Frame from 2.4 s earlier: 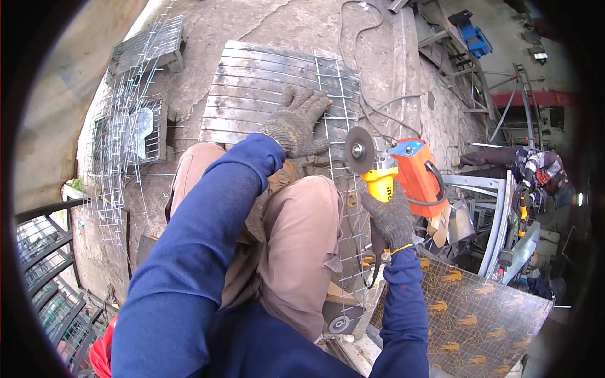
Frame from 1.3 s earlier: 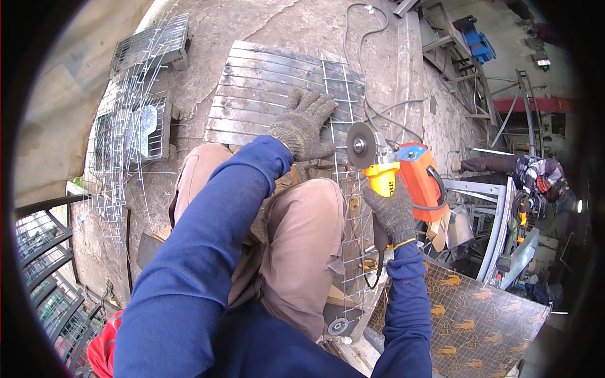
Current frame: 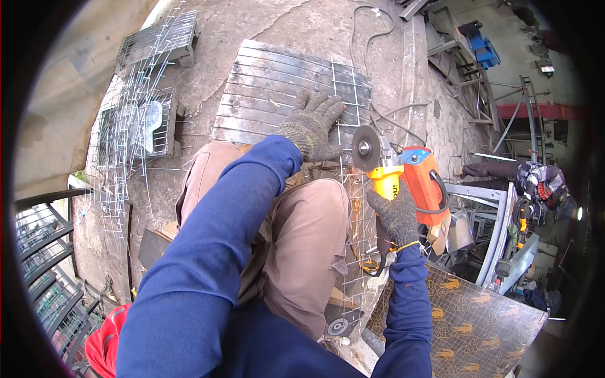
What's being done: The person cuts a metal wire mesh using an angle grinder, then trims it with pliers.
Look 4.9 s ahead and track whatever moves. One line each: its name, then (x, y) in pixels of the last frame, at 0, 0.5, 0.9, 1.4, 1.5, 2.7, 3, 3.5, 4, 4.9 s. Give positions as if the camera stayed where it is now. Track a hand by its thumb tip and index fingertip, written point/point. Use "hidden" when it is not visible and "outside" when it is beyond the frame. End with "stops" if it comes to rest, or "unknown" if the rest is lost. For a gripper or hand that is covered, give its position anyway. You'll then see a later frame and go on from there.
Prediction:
yellow angle grinder: (385, 180) (384, 180) (408, 188) (459, 219) (472, 221) (462, 234) (463, 233) (458, 242) (453, 238) (402, 205)
wire mesh strip: (341, 176) (342, 176) (340, 179) (340, 180) (340, 177) (348, 202) (360, 203) (351, 201) (348, 203) (348, 196)
wire mesh strip: (362, 180) (363, 180) (365, 180) (362, 186) (364, 183) (372, 207) (381, 200) (372, 197) stops
left hand: (337, 152)/(342, 104) (335, 152)/(341, 104) (337, 152)/(342, 106) (337, 148)/(348, 101) (341, 150)/(353, 103) (339, 151)/(347, 108) (347, 167)/(353, 133) (351, 139)/(347, 108) (351, 132)/(347, 103) (345, 143)/(343, 112)
right hand: (369, 194)/(387, 189) (369, 195)/(387, 185) (391, 198)/(403, 192) (440, 218)/(455, 212) (455, 217)/(470, 214) (446, 235)/(454, 230) (448, 232)/(458, 226) (445, 242)/(455, 236) (440, 239)/(449, 233) (388, 217)/(399, 207)

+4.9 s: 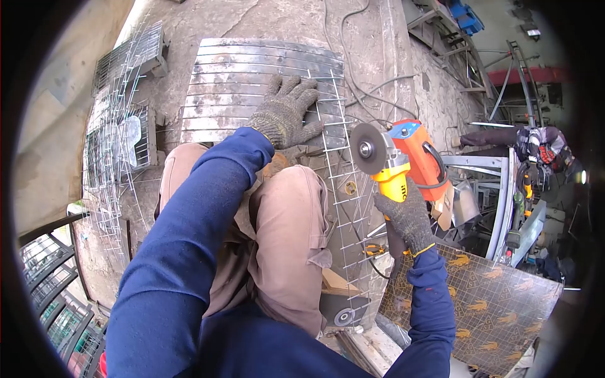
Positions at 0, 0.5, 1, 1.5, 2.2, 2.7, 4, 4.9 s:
yellow angle grinder: (391, 182) (384, 182) (388, 185) (384, 182) (383, 181) (383, 182) (388, 175) (379, 159)
right hand: (376, 198)/(389, 185) (369, 199)/(382, 186) (373, 200)/(387, 189) (369, 199)/(383, 183) (367, 196)/(381, 186) (366, 196)/(383, 186) (371, 190)/(388, 180) (364, 176)/(381, 168)

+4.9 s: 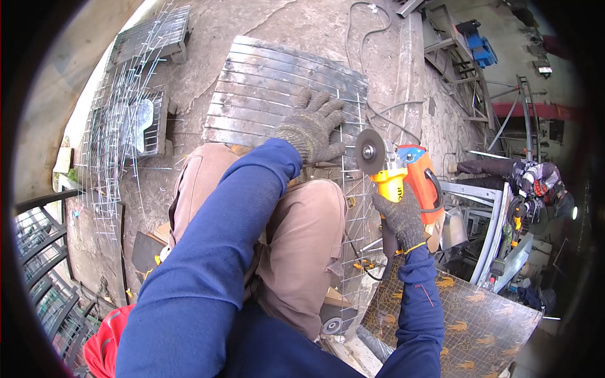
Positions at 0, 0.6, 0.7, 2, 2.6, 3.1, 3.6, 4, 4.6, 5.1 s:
yellow angle grinder: (389, 183) (389, 181) (390, 181) (390, 159) (390, 156) (394, 154) (391, 153) (397, 146) (389, 133) (388, 131)
wire mesh strip: (344, 189) (345, 186) (345, 186) (346, 182) hidden hidden hidden (349, 173) (346, 181) (348, 179)
wire mesh strip: (364, 189) (365, 186) (366, 185) (365, 182) hidden hidden hidden (369, 168) (366, 181) (366, 178)
right hand: (374, 198)/(389, 191) (372, 196)/(388, 191) (372, 197)/(387, 191) (373, 172)/(389, 166) (371, 169)/(387, 162) (379, 169)/(390, 159) (380, 170)/(389, 160) (382, 158)/(391, 154) (372, 145)/(387, 140) (370, 144)/(385, 138)

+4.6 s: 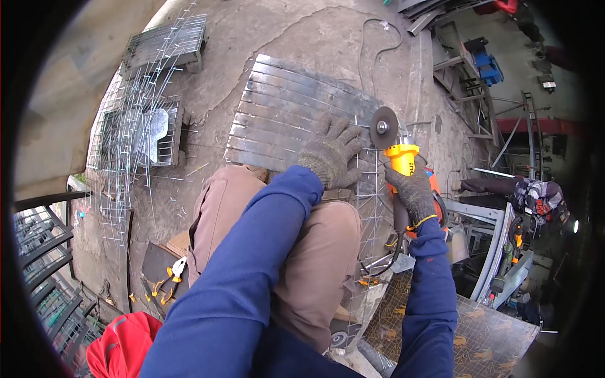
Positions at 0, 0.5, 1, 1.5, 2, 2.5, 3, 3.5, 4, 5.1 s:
yellow angle grinder: (402, 160) (400, 157) (398, 160) (399, 157) (475, 233) (475, 302) (458, 312) (440, 309) (415, 307) (385, 299)
wire mesh strip: (358, 203) (360, 201) (363, 204) (363, 200) (350, 207) (342, 220) (371, 232) stops
wire mesh strip: (376, 203) (377, 200) (380, 202) (380, 197) (369, 208) (360, 225) (371, 234) stops
left hand: (358, 173)/(358, 143) (358, 173)/(358, 143) (361, 178)/(363, 144) (359, 176)/(361, 145) (357, 173)/(361, 142) (379, 178)/(375, 159) (389, 305)/(381, 298) (390, 298)/(382, 290) (398, 304)/(399, 288) (220, 95)/(218, 101)
right hand: (386, 171)/(399, 166) (384, 171)/(398, 164) (388, 173)/(399, 167) (389, 169)/(398, 166) (459, 228)/(460, 227) (460, 289)/(459, 286) (452, 303)/(448, 297) (431, 301)/(424, 293) (408, 302)/(401, 295) (376, 296)/(371, 292)

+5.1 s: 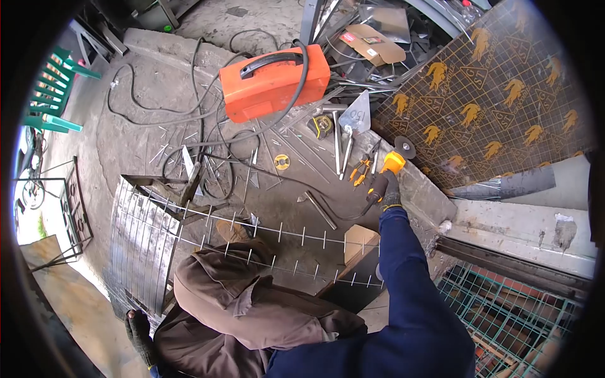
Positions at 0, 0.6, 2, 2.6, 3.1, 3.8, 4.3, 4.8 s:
wire mesh strip: (248, 260) (248, 260) (185, 217) (89, 265) (89, 372) (88, 291) (120, 279) (101, 233)
wire mesh strip: (280, 232) (280, 232) (185, 158) (63, 198) hidden (253, 1) (105, 170) (126, 250)
left hand: (127, 311)/(132, 310) (133, 318)/(139, 317) (135, 260)/(145, 238) (89, 308)/(93, 289) unknown
right hand: (386, 169)/(380, 173) (384, 169)/(390, 170) (293, 239)/(284, 218) (220, 315)/(204, 282) (371, 212)/(366, 194) (367, 207)/(364, 198) (236, 236)/(241, 225) (140, 222)/(138, 212)

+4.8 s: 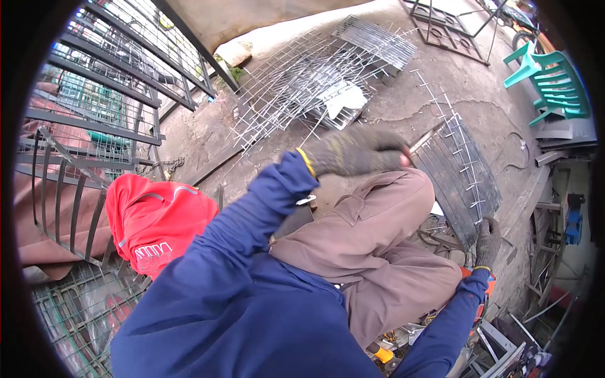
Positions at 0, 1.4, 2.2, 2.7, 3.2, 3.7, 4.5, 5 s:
wire mesh strip: (475, 180) (493, 222) (476, 208) (502, 226) (509, 223) (506, 226) (514, 237) (515, 227)
yellow and black pliers: (304, 200) (512, 275) (511, 292) (508, 307) (501, 292) stops
left hand: (401, 167)/(400, 157) (505, 283)/(502, 272) (481, 264)/(490, 251) (506, 246)/(505, 236) (511, 251)/(511, 231) (510, 253)/(512, 235) (508, 244)/(516, 229) (505, 248)/(519, 228)
right hand: (483, 222)/(485, 218) (480, 265)/(489, 255) (492, 286)/(492, 283) (495, 300)/(492, 299) (491, 298)/(492, 290) (494, 301)/(492, 295) (497, 303)/(496, 294) (494, 296)/(494, 286)

